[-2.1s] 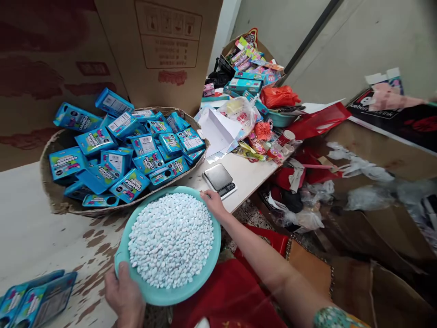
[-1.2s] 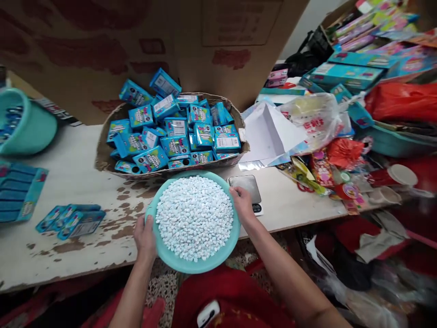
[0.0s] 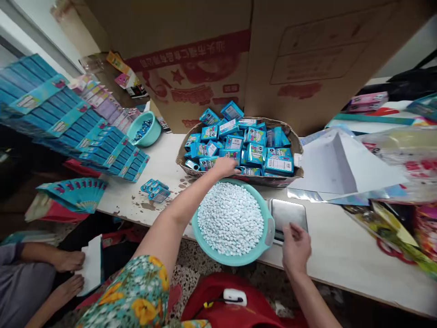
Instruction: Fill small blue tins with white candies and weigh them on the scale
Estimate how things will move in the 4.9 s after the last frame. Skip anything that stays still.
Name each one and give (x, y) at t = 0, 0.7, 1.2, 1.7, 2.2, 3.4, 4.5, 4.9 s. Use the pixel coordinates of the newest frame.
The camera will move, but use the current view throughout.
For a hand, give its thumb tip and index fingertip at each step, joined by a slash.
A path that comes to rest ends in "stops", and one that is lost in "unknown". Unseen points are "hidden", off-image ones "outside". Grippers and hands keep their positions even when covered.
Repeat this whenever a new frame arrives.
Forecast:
small blue tin: hidden (264, 195) (265, 227) (242, 219) (240, 215) (237, 213) (249, 222) (236, 216)
left hand: (240, 170)/(235, 167) (240, 186)/(238, 182) (238, 199)/(236, 201) (229, 189)/(227, 195) (226, 183)/(226, 192) (226, 181)/(231, 189) (228, 190)/(229, 197) (220, 183)/(220, 195)
right hand: (284, 223)/(289, 222) (253, 198)/(266, 181) (260, 228)/(267, 221) (238, 224)/(241, 214) (235, 218)/(237, 207) (235, 214)/(235, 203) (246, 227)/(251, 217) (230, 219)/(233, 209)

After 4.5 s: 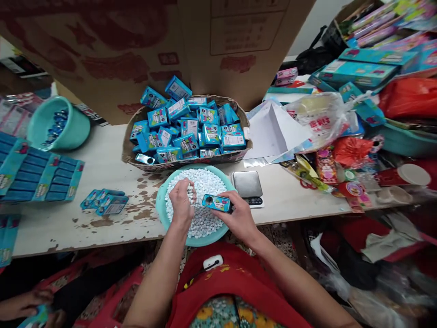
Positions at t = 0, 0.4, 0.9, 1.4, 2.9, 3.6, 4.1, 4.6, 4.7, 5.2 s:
small digital scale: (248, 189) (248, 189) (248, 189) (248, 189) (248, 189) (248, 189) (250, 188) (264, 187) (266, 187) (262, 188)
small blue tin: (216, 203) (203, 202) (205, 199) (206, 199) (254, 179) (254, 179) (254, 179) (254, 179) (254, 179) (269, 179)
left hand: (189, 180)/(192, 186) (177, 175)/(180, 189) (186, 170)/(186, 179) (185, 170)/(185, 178) (217, 183)/(210, 181) (214, 182)/(209, 182) (237, 172)/(239, 170) unknown
right hand: (214, 210)/(216, 199) (197, 208)/(198, 198) (200, 204)/(200, 194) (197, 204)/(197, 194) (270, 184)/(278, 178) (249, 186)/(276, 183) (265, 207)/(264, 208) (274, 209)/(274, 207) (281, 208)/(281, 207) (266, 178)/(270, 173)

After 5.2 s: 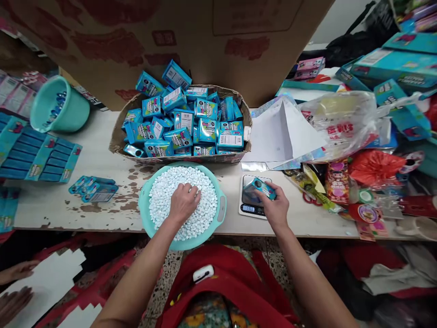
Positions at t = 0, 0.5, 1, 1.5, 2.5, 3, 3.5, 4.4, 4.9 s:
small blue tin: (262, 190) (195, 205) (191, 204) (191, 205) (200, 196) (261, 186) (267, 188) (264, 190) (264, 190)
small blue tin: (230, 136) (230, 136) (230, 136) (230, 136) (230, 136) (230, 136) (220, 150) (212, 204) (202, 213)
left hand: (199, 192)/(197, 192) (160, 182)/(161, 189) (153, 175)/(158, 188) (154, 172)/(163, 187) (191, 189)/(193, 185) (212, 151)/(214, 137) (222, 162)/(220, 141) (181, 190)/(195, 202) (185, 188)/(177, 183)
right hand: (256, 190)/(264, 183) (184, 213)/(189, 201) (176, 212)/(180, 198) (177, 208)/(181, 195) (193, 199)/(197, 179) (257, 186)/(268, 180) (263, 191)/(282, 179) (206, 213)/(209, 194) (194, 225)/(204, 210)

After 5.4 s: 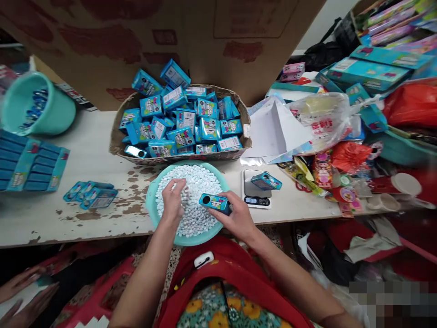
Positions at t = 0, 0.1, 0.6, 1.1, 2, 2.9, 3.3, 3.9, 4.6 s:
small blue tin: (214, 202) (208, 203) (201, 206) (203, 196) (203, 195) (221, 196) (210, 197) (202, 197) (201, 197)
left hand: (185, 179)/(183, 184) (181, 179)/(180, 184) (181, 177)/(181, 183) (182, 169)/(184, 178) (183, 171)/(188, 173) (203, 184)/(200, 185) (183, 173)/(184, 180) (170, 168)/(176, 179) (180, 168)/(184, 177)
right hand: (210, 209)/(216, 198) (204, 210)/(209, 198) (195, 211)/(197, 199) (196, 204)/(201, 192) (197, 197)/(201, 187) (219, 203)/(224, 191) (207, 204)/(212, 192) (195, 203)/(200, 192) (198, 202)/(202, 191)

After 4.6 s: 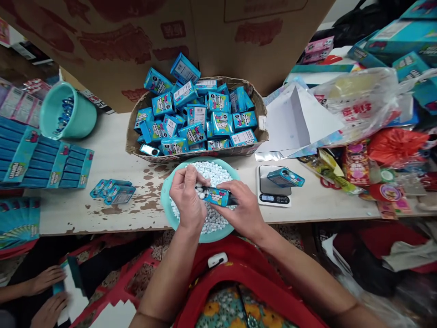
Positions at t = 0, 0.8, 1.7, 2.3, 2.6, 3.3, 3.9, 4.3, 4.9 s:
small blue tin: (215, 196) (250, 208) (291, 178) (232, 192) (249, 187) (285, 176) (285, 176) (285, 176) (283, 171)
left hand: (193, 166)/(198, 176) (212, 166)/(210, 169) (297, 184)/(298, 171) (207, 177)/(211, 178) (208, 174)/(212, 177) (230, 171)/(226, 169) (266, 164)/(260, 162) (281, 168)/(274, 156) (265, 153)/(273, 158)
right hand: (212, 201)/(217, 190) (254, 217)/(258, 200) (301, 188)/(314, 175) (233, 199)/(232, 187) (249, 197)/(253, 185) (313, 190)/(325, 178) (357, 217)/(359, 212) (348, 217)/(347, 208) (290, 176)/(294, 170)

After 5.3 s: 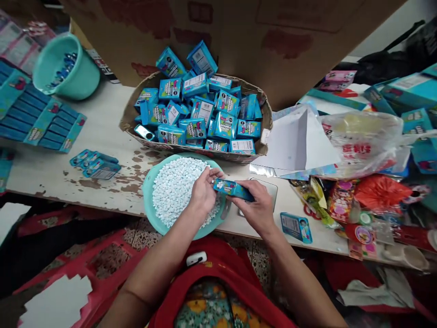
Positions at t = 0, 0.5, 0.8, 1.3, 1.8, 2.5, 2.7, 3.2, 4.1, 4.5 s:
small blue tin: (296, 228) (296, 228) (296, 228) (296, 228) (296, 228) (297, 226) (295, 221) (265, 195) (263, 194) (221, 193)
small blue tin: (231, 190) (227, 191) (235, 190) (276, 196) (287, 200) (284, 201) (267, 182) (213, 180) (128, 176) (128, 176)
left hand: (208, 168)/(218, 171) (207, 169)/(213, 170) (212, 171)/(214, 170) (222, 175)/(218, 172) (271, 191)/(268, 174) (279, 208)/(289, 195) (261, 189)/(262, 177) unknown
right hand: (230, 197)/(235, 185) (224, 197)/(230, 185) (235, 197)/(243, 186) (274, 202)/(282, 196) (312, 242)/(337, 237) (294, 231)/(318, 230) (296, 221)/(305, 219) (269, 201)/(281, 193) (272, 205)/(283, 198) (224, 201)/(229, 188)

